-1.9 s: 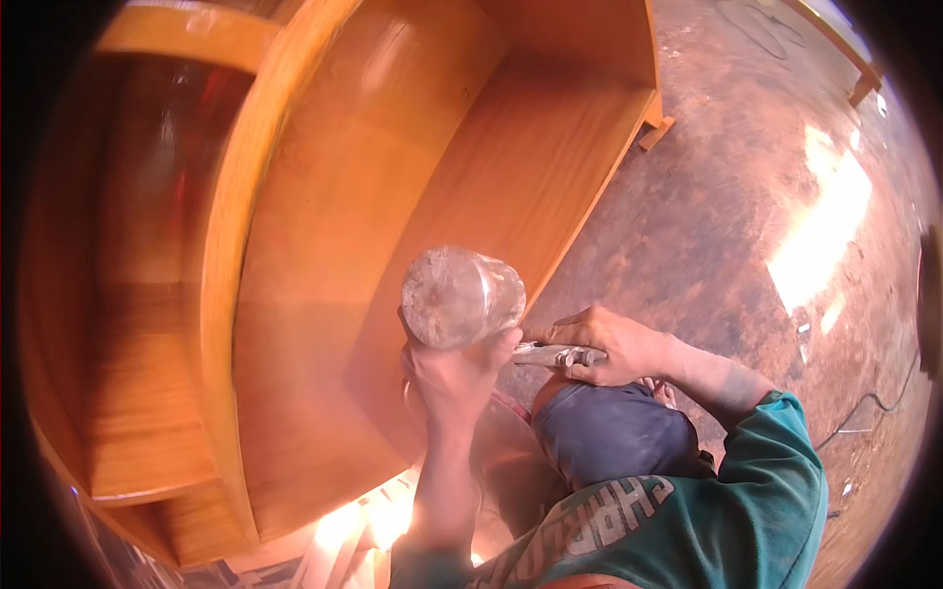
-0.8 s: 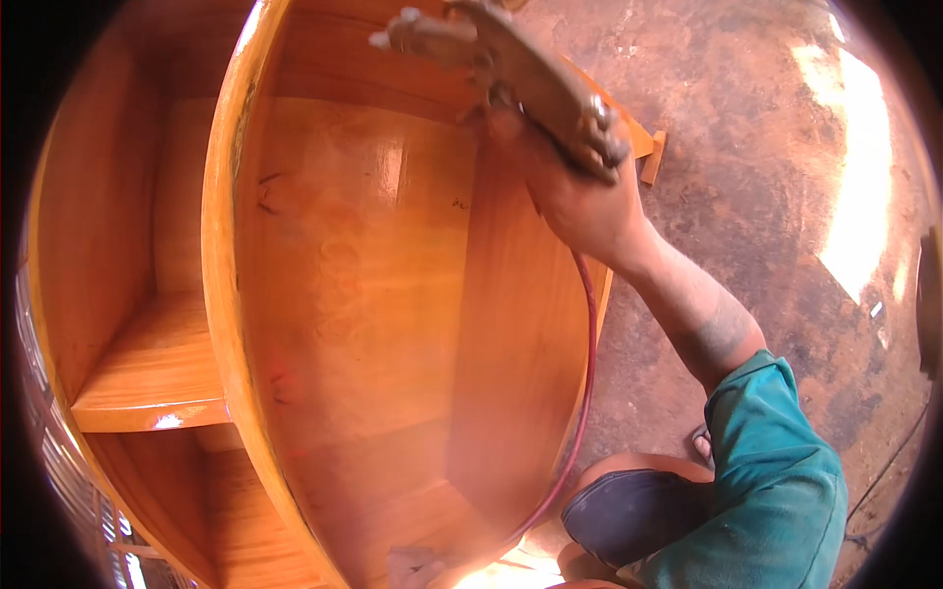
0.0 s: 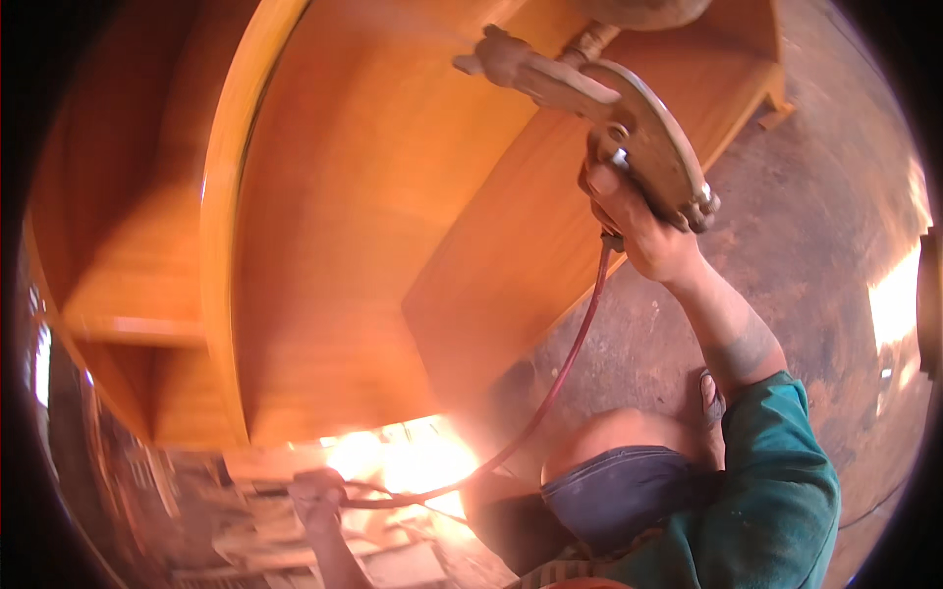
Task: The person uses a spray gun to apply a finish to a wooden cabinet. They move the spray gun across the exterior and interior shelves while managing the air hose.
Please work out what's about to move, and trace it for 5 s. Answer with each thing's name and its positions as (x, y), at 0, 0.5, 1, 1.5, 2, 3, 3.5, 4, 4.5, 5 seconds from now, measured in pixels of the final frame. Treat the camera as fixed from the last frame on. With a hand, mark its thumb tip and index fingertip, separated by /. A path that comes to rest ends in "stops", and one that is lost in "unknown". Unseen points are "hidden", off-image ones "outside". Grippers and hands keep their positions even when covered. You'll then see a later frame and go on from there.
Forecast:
metal spray gun with cup: (597, 100) (402, 318) (335, 400) (410, 308) (593, 74) (573, 60) (376, 341) (343, 419) (421, 211) outside
red air hose: (533, 420) (462, 514) (428, 526) (455, 495) (511, 391) (515, 393) (466, 507) (464, 523) (474, 452) (515, 320)
left hand: (333, 493)/(337, 499) (349, 558)/(354, 562) (360, 576)/(366, 580) (357, 543)/(359, 550) (342, 466)/(340, 483) (331, 479)/(333, 503) (345, 567)/(355, 577) outside (331, 535)/(341, 549) (309, 439)/(319, 462)
right hand: (580, 181)/(573, 125) (429, 374)/(421, 354) (361, 424)/(352, 413) (423, 358)/(420, 338) (568, 149)/(575, 108) (572, 119)/(571, 66) (420, 366)/(413, 353) (396, 426)/(382, 408) (449, 260)/(449, 244) outside

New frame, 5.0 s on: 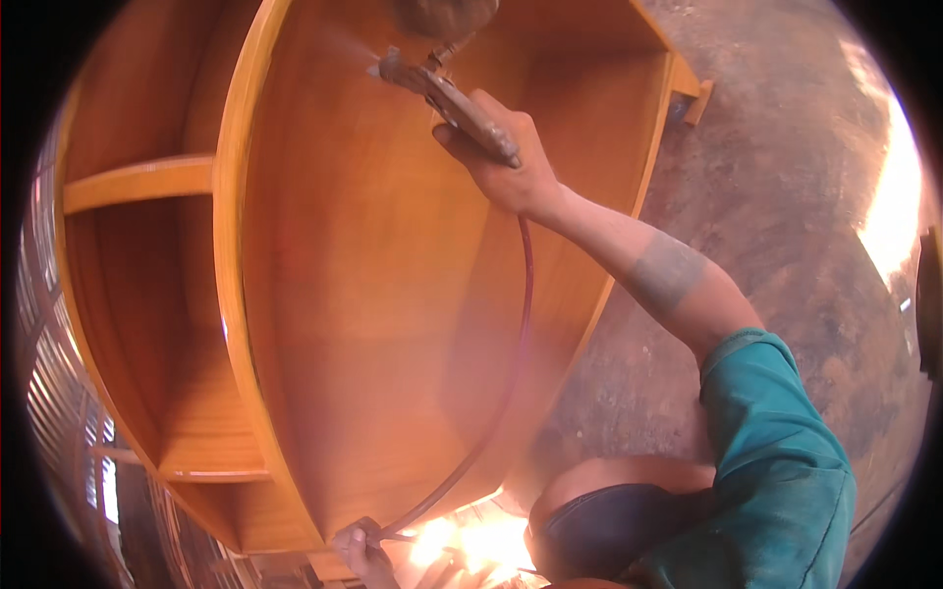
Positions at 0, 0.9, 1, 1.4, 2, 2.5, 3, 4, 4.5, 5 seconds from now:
metal spray gun with cup: (439, 88) (399, 336) (395, 373) (377, 471) (381, 428) (397, 205) (463, 64) (367, 468) (365, 386) (396, 131)
red air hose: (498, 417) (507, 518) (505, 536) (495, 578) (498, 552) (489, 451) (476, 379) (485, 582) (489, 522) (475, 407)
left hand: (358, 532)/(371, 547) outside outside outside outside (366, 570)/(377, 580) (357, 531)/(371, 533) outside outside (355, 564)/(376, 569)
right hand: (436, 139)/(458, 128) (427, 367)/(426, 354) (426, 396)/(418, 386) (417, 482)/(409, 474) (415, 450)/(407, 440) (402, 250)/(412, 235) (436, 73)/(450, 63) (411, 480)/(402, 473) (396, 416)/(391, 404) (395, 168)/(405, 154)

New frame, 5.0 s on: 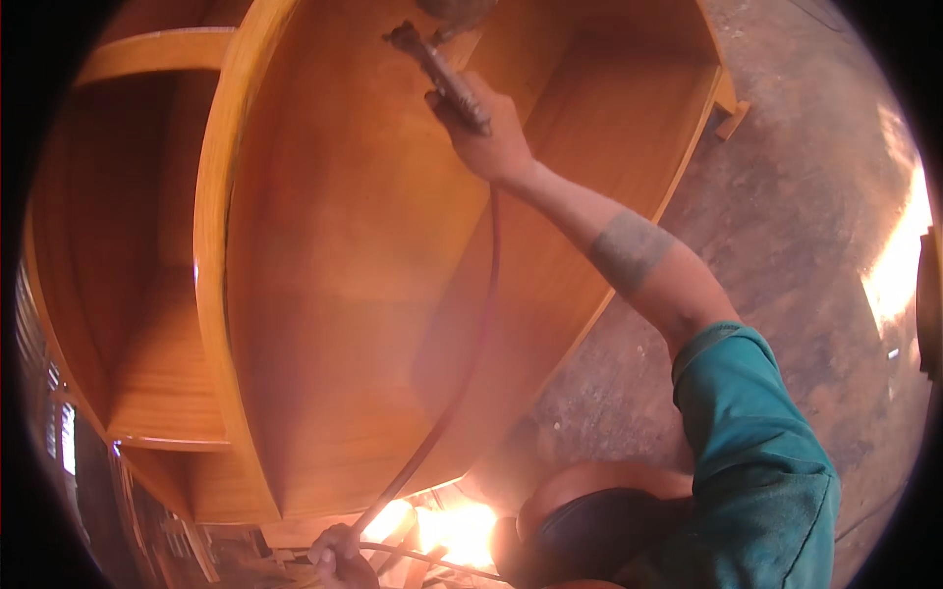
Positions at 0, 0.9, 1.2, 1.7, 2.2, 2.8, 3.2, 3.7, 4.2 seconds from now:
metal spray gun with cup: (439, 66) (336, 354) (333, 414) (334, 312) (406, 72) (401, 113) (336, 287) (330, 396) (448, 388)
red air hose: (464, 383) (450, 507) (437, 564) (445, 494) (461, 373) (461, 407) (457, 491) (485, 547) outside
left hand: (320, 549)/(342, 554) outside outside outside (333, 547)/(349, 535) (340, 562)/(356, 555) outside outside outside
right hand: (429, 105)/(442, 92) (363, 384)/(363, 372) (366, 436)/(362, 426) (348, 344)/(354, 338) (394, 96)/(407, 99) (387, 142)/(392, 135) (342, 317)/(356, 319) (350, 421)/(347, 407) (464, 416)/(467, 407)

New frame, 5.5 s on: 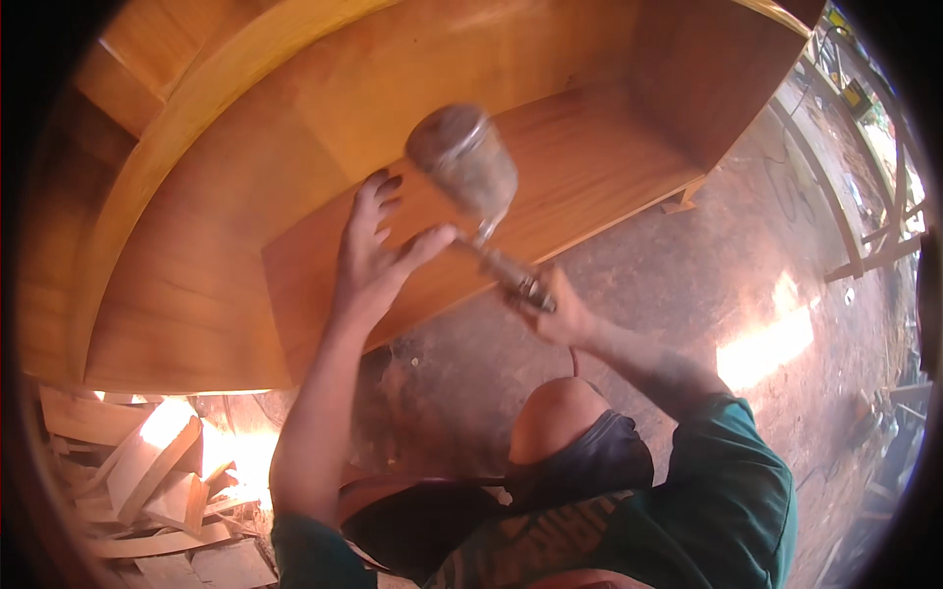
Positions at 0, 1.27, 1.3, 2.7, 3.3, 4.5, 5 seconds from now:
metal spray gun with cup: (483, 236) (610, 108) (597, 106) (419, 159) hidden (295, 238) (454, 159)
red air hose: (442, 482) (543, 356) (532, 370) (493, 478) (561, 339) (432, 540) (508, 501)
left hand: (445, 229)/(391, 181) (378, 460)/(375, 459) (361, 464)/(361, 465) (333, 518)/(338, 528) (404, 435)/(387, 437) (315, 536)/(325, 549) (320, 511)/(329, 517)
right hand: (506, 291)/(488, 264) (595, 101)/(602, 110) (586, 105)/(593, 114) (409, 189)/(426, 193) (621, 104)/(628, 115) (290, 266)/(302, 270) (439, 184)/(452, 190)

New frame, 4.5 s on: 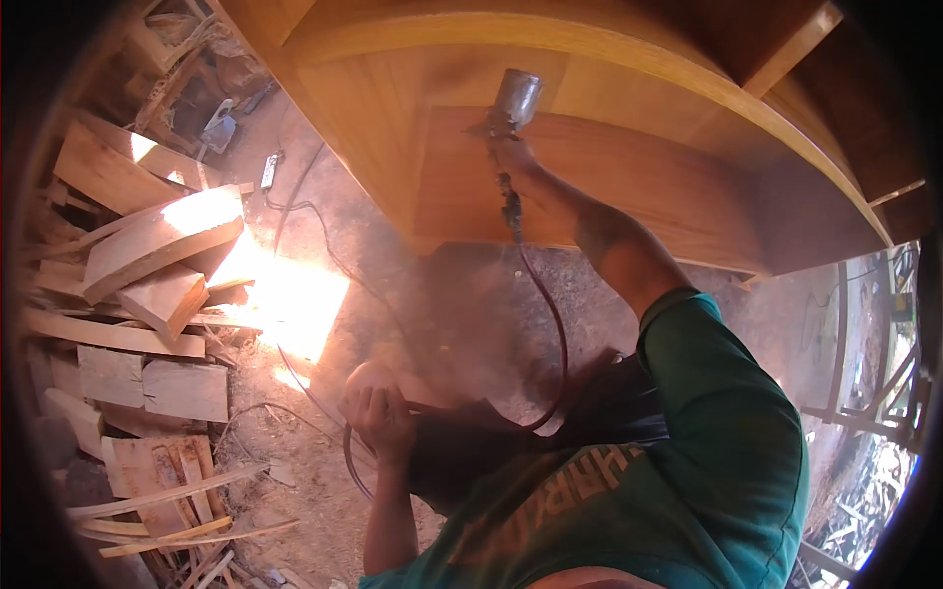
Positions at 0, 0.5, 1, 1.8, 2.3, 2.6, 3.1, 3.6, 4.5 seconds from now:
metal spray gun with cup: (505, 121) (650, 154) (754, 192) (643, 145) (499, 135) (571, 155) (718, 184) (777, 213) (521, 140)
red air hose: (545, 417) (608, 404) (669, 338) (606, 387) (539, 438) (564, 436) (683, 380) (713, 368) (560, 434)
left hand: (390, 387)/(391, 404) (444, 358)/(438, 369) (542, 330)/(527, 325) (431, 366)/(426, 378) (410, 396)/(407, 412) (423, 396)/(417, 408) (522, 390)/(504, 400) (571, 406)/(558, 403) (404, 416)/(405, 429)
right hand: (483, 138)/(492, 147) (631, 163)/(635, 172) (739, 190)/(736, 202) (629, 161)/(635, 173) (477, 150)/(486, 161) (549, 171)/(551, 185) (699, 195)/(701, 208) (764, 216)/(764, 224) (501, 162)/(512, 175)

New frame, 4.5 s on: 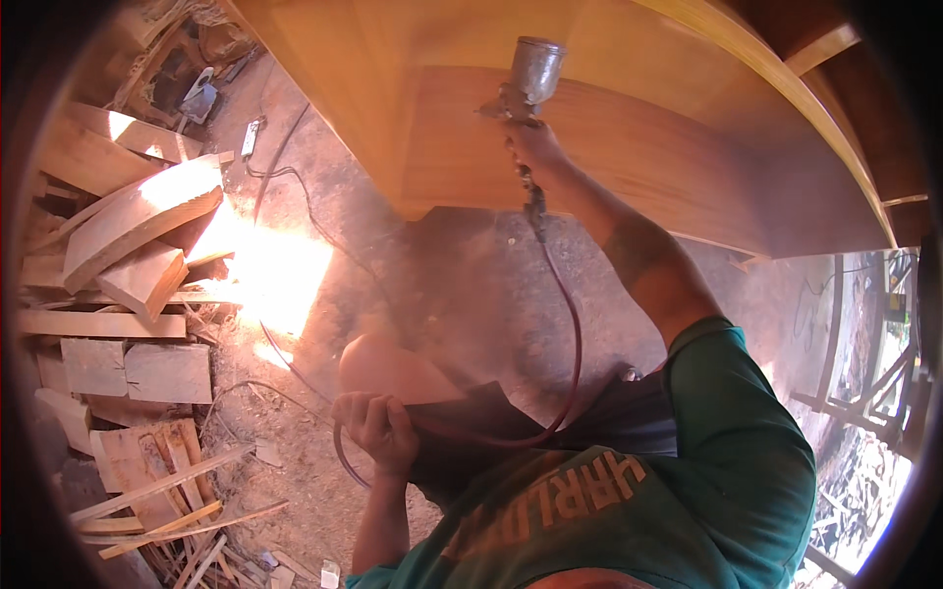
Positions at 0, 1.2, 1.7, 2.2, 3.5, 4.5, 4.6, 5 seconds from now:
metal spray gun with cup: (523, 100) (781, 206) (733, 193) (551, 133) (769, 217) (570, 148) (541, 143) (535, 166)
red air hose: (560, 417) (705, 355) (665, 388) (565, 427) (691, 367) (564, 430) (550, 437) (554, 445)
left hand: (392, 397)/(393, 411) (578, 362)/(559, 344) (478, 358)/(456, 341) (370, 387)/(352, 375) (544, 362)/(517, 339) (415, 365)/(393, 343) (405, 367)/(388, 345) (423, 358)/(410, 336)
right hand: (500, 123)/(511, 137) (764, 208)/(761, 216) (719, 205)/(713, 217) (530, 154)/(538, 165) (752, 217)/(749, 226) (551, 171)/(556, 184) (521, 171)/(526, 182) (511, 186)/(509, 196)

